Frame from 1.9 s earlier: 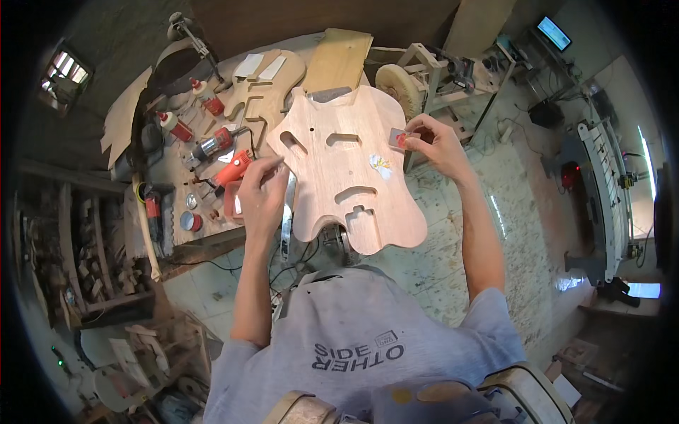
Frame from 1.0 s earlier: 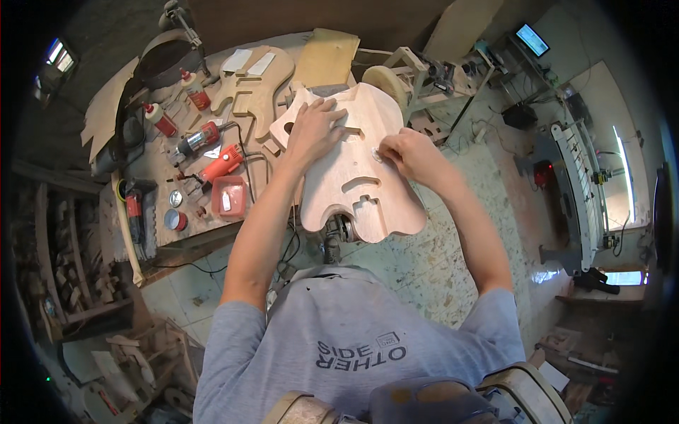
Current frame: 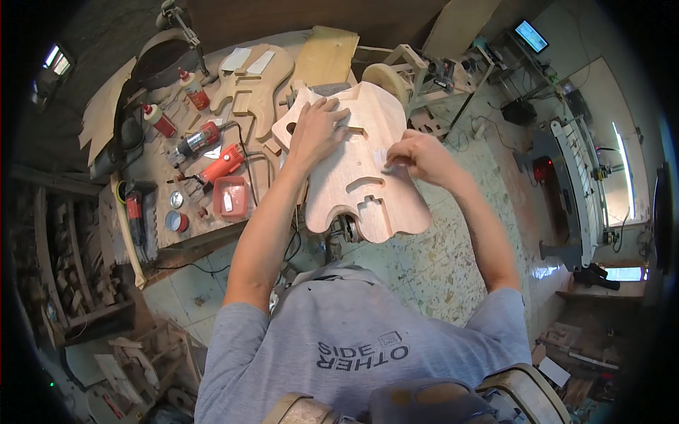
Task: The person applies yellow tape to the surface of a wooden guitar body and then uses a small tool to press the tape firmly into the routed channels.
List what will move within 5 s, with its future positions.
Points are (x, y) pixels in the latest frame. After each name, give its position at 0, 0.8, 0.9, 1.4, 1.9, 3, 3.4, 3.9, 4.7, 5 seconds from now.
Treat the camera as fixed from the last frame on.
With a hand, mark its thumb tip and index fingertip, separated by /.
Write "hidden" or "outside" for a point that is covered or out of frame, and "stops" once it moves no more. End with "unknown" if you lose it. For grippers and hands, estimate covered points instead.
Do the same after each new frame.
small red plastic spreader: (388, 165) (387, 166) (394, 158) (389, 147) (389, 145) (385, 176) (381, 171) (384, 168) (383, 174) (374, 148)
right hand: (399, 164)/(391, 160) (398, 167)/(391, 163) (402, 154)/(396, 149) (403, 155)/(394, 148) (392, 144)/(388, 140) (394, 182)/(391, 175) (389, 167)/(387, 164) (391, 164)/(386, 159) (392, 161)/(388, 159) (378, 148)/(375, 146)

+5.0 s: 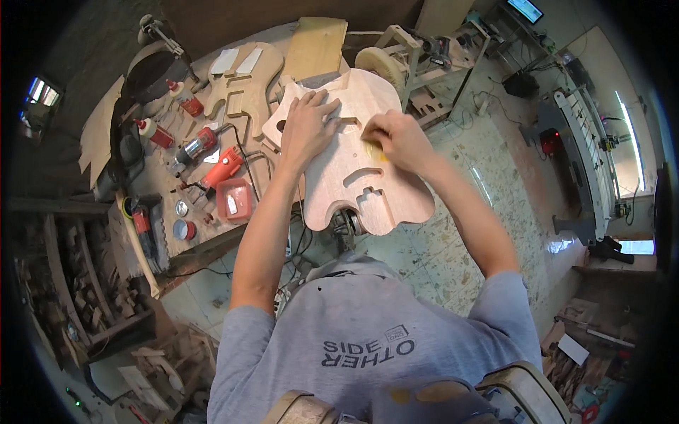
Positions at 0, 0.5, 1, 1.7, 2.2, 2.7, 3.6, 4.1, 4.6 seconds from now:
small red plastic spreader: (369, 138) (377, 147) (382, 157) (371, 137) (378, 139) (371, 143) (386, 130) (375, 143) (378, 162)
right hand: (373, 137)/(371, 135) (381, 166)/(379, 159) (388, 153)/(384, 151) (380, 149)/(375, 144) (382, 142)/(379, 141) (376, 142)/(372, 140) (390, 129)/(388, 127) (378, 145)/(373, 140) (383, 180)/(375, 173)

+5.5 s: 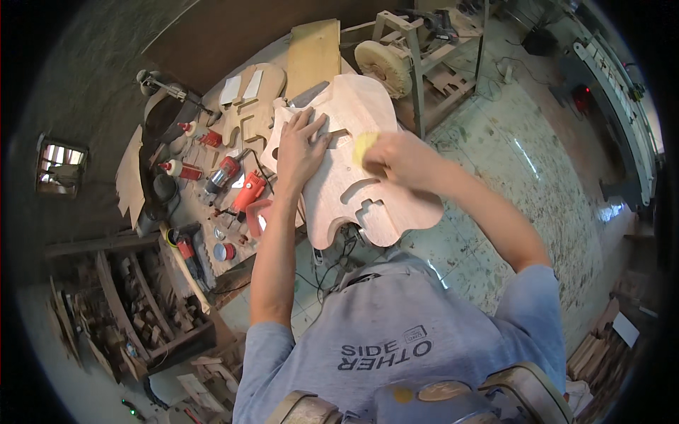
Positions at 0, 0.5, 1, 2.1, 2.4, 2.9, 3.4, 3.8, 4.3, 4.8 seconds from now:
small red plastic spreader: (370, 165) (375, 178) (409, 150) (389, 125) (394, 152) (392, 134) (396, 130) (393, 143) (392, 122) (396, 156)
left hand: (327, 138)/(323, 117) (328, 138)/(323, 116) (325, 139)/(318, 115) (320, 143)/(305, 110) stops
right hand: (377, 164)/(373, 163) (383, 183)/(381, 178) (416, 152)/(414, 149) (396, 139)/(396, 131) (405, 161)/(401, 150) (400, 153)/(397, 139) (406, 130)/(398, 126) (405, 151)/(402, 143) (401, 132)/(399, 123) (409, 158)/(406, 150)

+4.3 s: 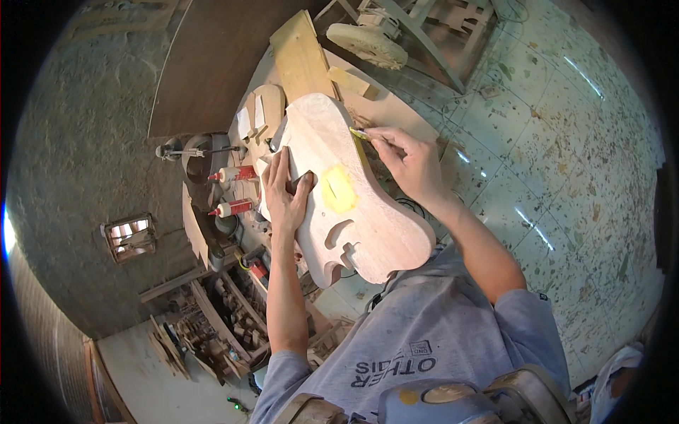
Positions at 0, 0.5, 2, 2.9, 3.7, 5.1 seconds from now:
small red plastic spreader: (362, 135) (379, 174) (370, 129) (360, 147) (371, 184) (365, 120)
right hand: (376, 143)/(372, 131) (396, 171)/(389, 162) (386, 140)/(382, 129) (380, 159)/(370, 150) (389, 179)/(376, 175) (381, 132)/(374, 121)

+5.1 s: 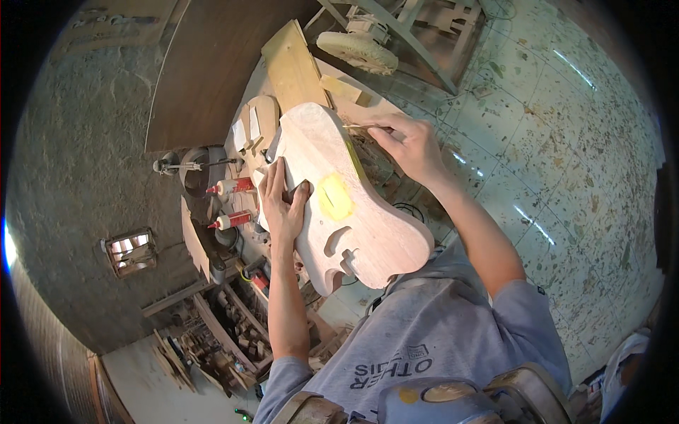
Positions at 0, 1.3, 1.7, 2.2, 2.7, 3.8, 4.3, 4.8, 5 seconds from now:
small red plastic spreader: (358, 127) (454, 252) (446, 242) (436, 245) (430, 240) (431, 250) (409, 260) (426, 243) (420, 250)
left hand: (305, 186)/(280, 161) (313, 190)/(289, 191) (312, 198)/(282, 190) stops
right hand: (374, 138)/(366, 128) (459, 258)/(462, 260) (441, 248)/(447, 254) (435, 254)/(437, 263) (439, 255)/(428, 246) (433, 258)/(437, 262) (419, 267)/(422, 270) (433, 256)/(427, 252) (417, 269)/(414, 263)

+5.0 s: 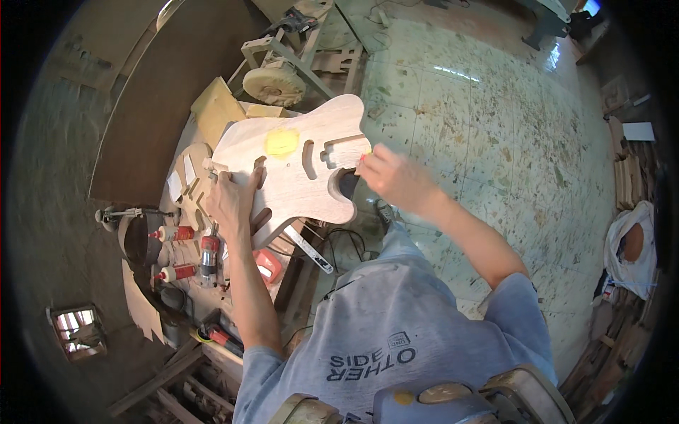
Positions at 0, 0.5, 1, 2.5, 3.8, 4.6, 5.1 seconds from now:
small red plastic spreader: (366, 158) (372, 141) (373, 146) (366, 178) (382, 150) (388, 146) (382, 163)
right hand: (371, 179)/(366, 174) (382, 146)/(378, 139) (385, 158)/(376, 149) (369, 182)/(376, 185) (385, 154)/(386, 148) (388, 156)/(389, 148) (381, 166)/(386, 164)

